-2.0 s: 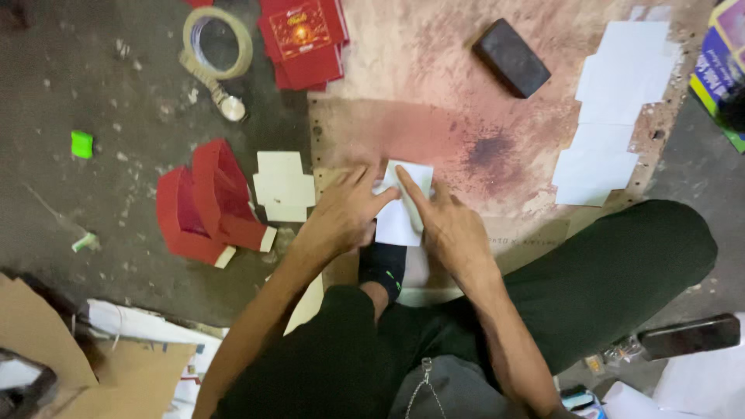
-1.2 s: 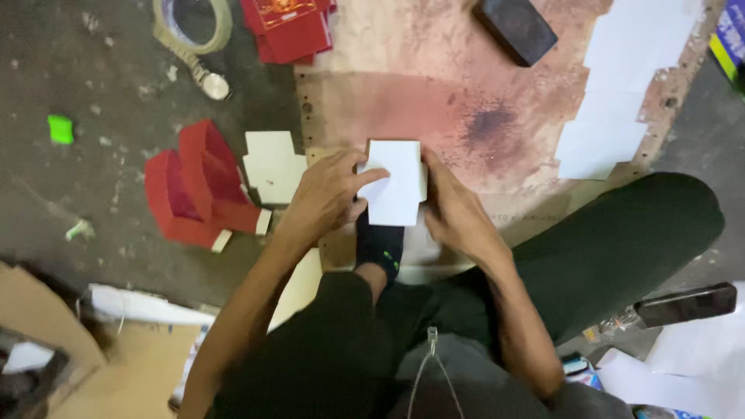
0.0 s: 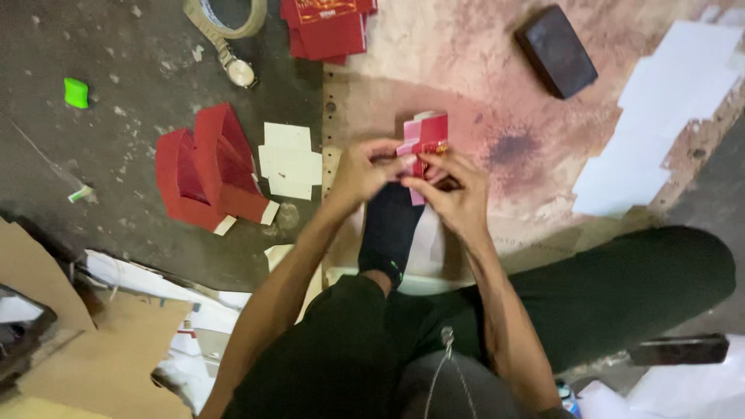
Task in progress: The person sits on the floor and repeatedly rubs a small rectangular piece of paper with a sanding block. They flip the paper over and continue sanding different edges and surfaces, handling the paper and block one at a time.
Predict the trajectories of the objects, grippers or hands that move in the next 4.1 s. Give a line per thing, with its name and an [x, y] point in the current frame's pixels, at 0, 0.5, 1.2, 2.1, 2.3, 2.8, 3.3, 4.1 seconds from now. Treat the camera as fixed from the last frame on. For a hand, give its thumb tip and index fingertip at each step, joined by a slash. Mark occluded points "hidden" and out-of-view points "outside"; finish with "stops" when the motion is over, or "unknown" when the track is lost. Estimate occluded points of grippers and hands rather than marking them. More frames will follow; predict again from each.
stack of red and white box blanks: [424, 149] [443, 140] [448, 158] [456, 142] [451, 142] [458, 149] [443, 164] [449, 143]
black rectangular block: [556, 51] [556, 51] [556, 51] [556, 51] [556, 51] [556, 51] [556, 51] [483, 116]
left hand: [407, 165]/[410, 155] [437, 197]/[467, 167] [439, 207]/[469, 169] [452, 237]/[488, 179] [451, 242]/[470, 184] [474, 183]/[476, 119] [443, 184]/[462, 113] [452, 194]/[443, 121]
right hand: [414, 188]/[424, 163] [457, 171]/[465, 141] [610, 171]/[594, 174] [534, 97]/[524, 105] [532, 103]/[518, 111] [471, 153]/[492, 133] [473, 92]/[551, 51] [492, 131]/[520, 106]

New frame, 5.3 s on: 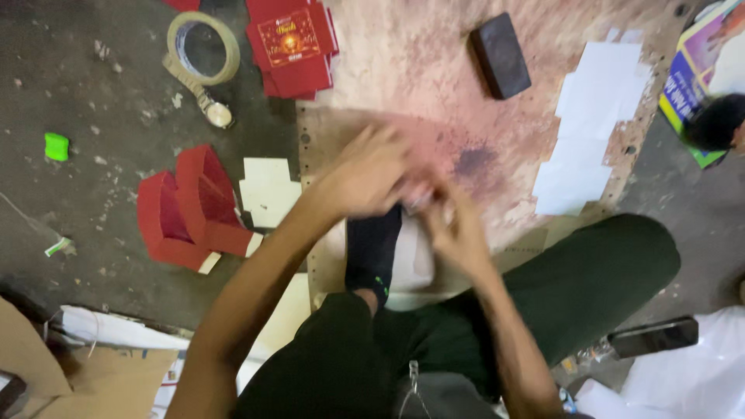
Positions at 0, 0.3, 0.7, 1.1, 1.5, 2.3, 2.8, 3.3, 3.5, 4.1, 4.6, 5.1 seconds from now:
stack of red and white box blanks: [413, 186] [414, 158] [432, 174] [431, 182] [397, 194] [392, 207] [385, 200] [400, 199] [415, 167] [403, 174] [402, 167] [414, 176]
left hand: [411, 183]/[417, 162] [402, 172]/[380, 123] [408, 176]/[416, 154] [398, 178]/[414, 154] [367, 235]/[378, 205] [360, 234]/[382, 203] [359, 230]/[385, 200] [372, 223]/[391, 191] [401, 200]/[411, 165] [413, 189]/[400, 176] [391, 191]/[381, 182] [425, 180]/[402, 152]
right hand: [423, 199]/[425, 168] [429, 177]/[437, 158] [440, 180]/[476, 144] [437, 191]/[454, 163] [413, 217]/[435, 181] [411, 228]/[441, 181] [403, 232]/[384, 166] [429, 203]/[430, 198] [450, 177]/[458, 170] [412, 199]/[417, 187] [404, 202]/[408, 173] [435, 189]/[429, 153]

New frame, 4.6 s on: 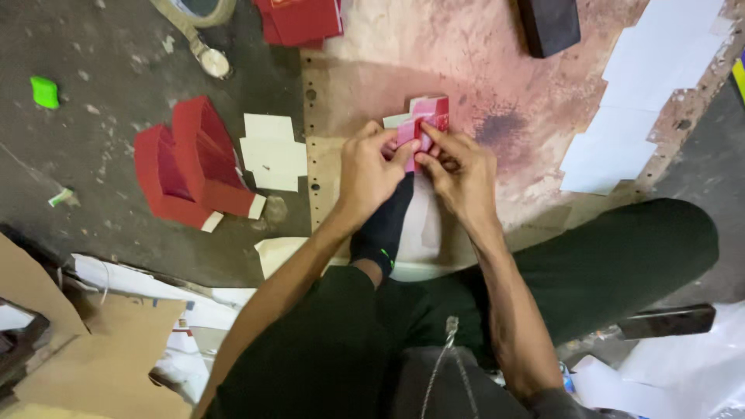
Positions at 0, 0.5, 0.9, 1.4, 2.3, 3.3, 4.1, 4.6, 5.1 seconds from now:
stack of red and white box blanks: [420, 130] [435, 142] [446, 146] [437, 127] [416, 129] [428, 132] [424, 121] [430, 117] [430, 126]
black rectangular block: [549, 17] [549, 17] [549, 17] [549, 17] [549, 17] outside [446, 108] [443, 126] [532, 23]
left hand: [408, 158]/[397, 147] [447, 147]/[421, 112] [459, 147]/[432, 108] [460, 123]/[420, 86] [427, 196]/[453, 154] [436, 205]/[450, 144] [430, 205]/[432, 155] [417, 180]/[415, 130] [479, 148]/[449, 89]
right hand: [421, 171]/[427, 139] [458, 160]/[454, 117] [456, 131]/[464, 99] [484, 109]/[491, 97] [443, 151]/[456, 150] outside [475, 120]/[508, 95] [449, 138]/[476, 111] [466, 140]/[486, 109]

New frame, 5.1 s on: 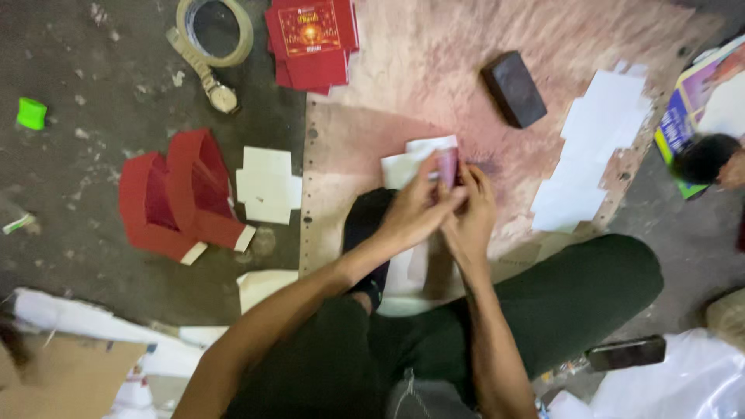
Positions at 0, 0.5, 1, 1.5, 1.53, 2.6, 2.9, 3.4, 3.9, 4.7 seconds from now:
stack of red and white box blanks: [424, 165] [432, 197] [401, 213] [398, 219] [400, 217] [397, 186] [412, 188] [420, 178] [414, 197] [425, 173]
left hand: [466, 185]/[441, 136] [397, 187]/[385, 155] [364, 225]/[401, 198] [366, 236]/[391, 208] [369, 234]/[393, 206] [395, 188]/[405, 178] [427, 191]/[421, 173] [433, 181]/[419, 167] [430, 183]/[417, 163] [431, 175]/[415, 154]
right hand: [454, 179]/[470, 154] [453, 216]/[497, 176] [417, 235]/[416, 169] [429, 224]/[425, 222] [432, 221]/[428, 220] [405, 207]/[409, 179] [422, 203]/[427, 170] [470, 180]/[471, 149] [461, 151]/[467, 139] [480, 134]/[460, 144]

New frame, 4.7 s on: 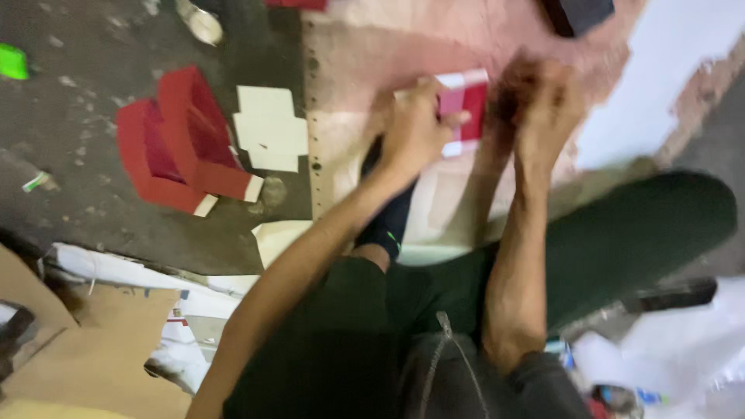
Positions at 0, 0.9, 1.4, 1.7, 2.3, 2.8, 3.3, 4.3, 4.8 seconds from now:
stack of red and white box blanks: [452, 114] [435, 127] [445, 115] [445, 124] [444, 123] [451, 108] [451, 124] outside outside
black rectangular block: [577, 10] [577, 10] outside [488, 114] [483, 102] [512, 107] [600, 31] stops
left hand: [459, 117]/[440, 90] [433, 206]/[459, 140] [441, 194]/[459, 137] [443, 196]/[450, 147] [436, 189]/[443, 141] [425, 170]/[425, 124] [456, 149]/[418, 96] [363, 21]/outside [336, 11]/outside
right hand: [526, 61]/[498, 76] [488, 108]/[528, 80] outside [487, 111]/[527, 90] [491, 104]/[533, 80] [484, 116]/[546, 84] [516, 109]/[543, 82] unknown

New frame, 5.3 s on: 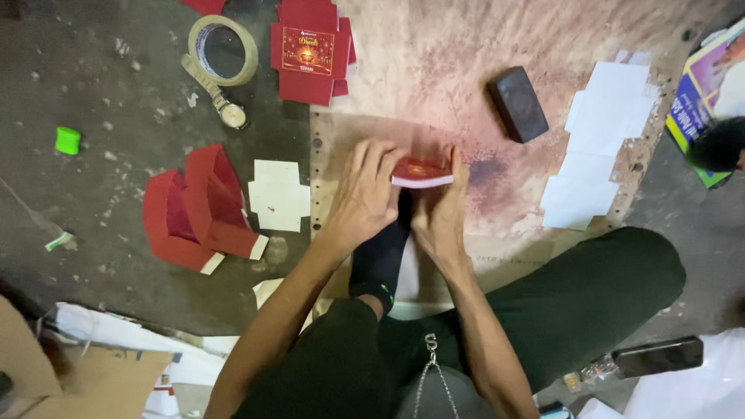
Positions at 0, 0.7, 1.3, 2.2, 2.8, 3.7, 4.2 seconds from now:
stack of red and white box blanks: [421, 173] [398, 207] [420, 190] [408, 171] [414, 173] [417, 171] [406, 163]
left hand: [393, 188]/[406, 157] [351, 229]/[374, 210] [387, 222]/[401, 197] [403, 196]/[404, 188] [403, 226]/[428, 187] [417, 222]/[428, 189] [432, 277]/[453, 214]
right hand: [425, 189]/[461, 148] [427, 240]/[402, 191] [438, 207]/[440, 204] [401, 215]/[413, 187] [434, 191]/[438, 165] [457, 155]/[463, 145] [497, 143]/[481, 139]

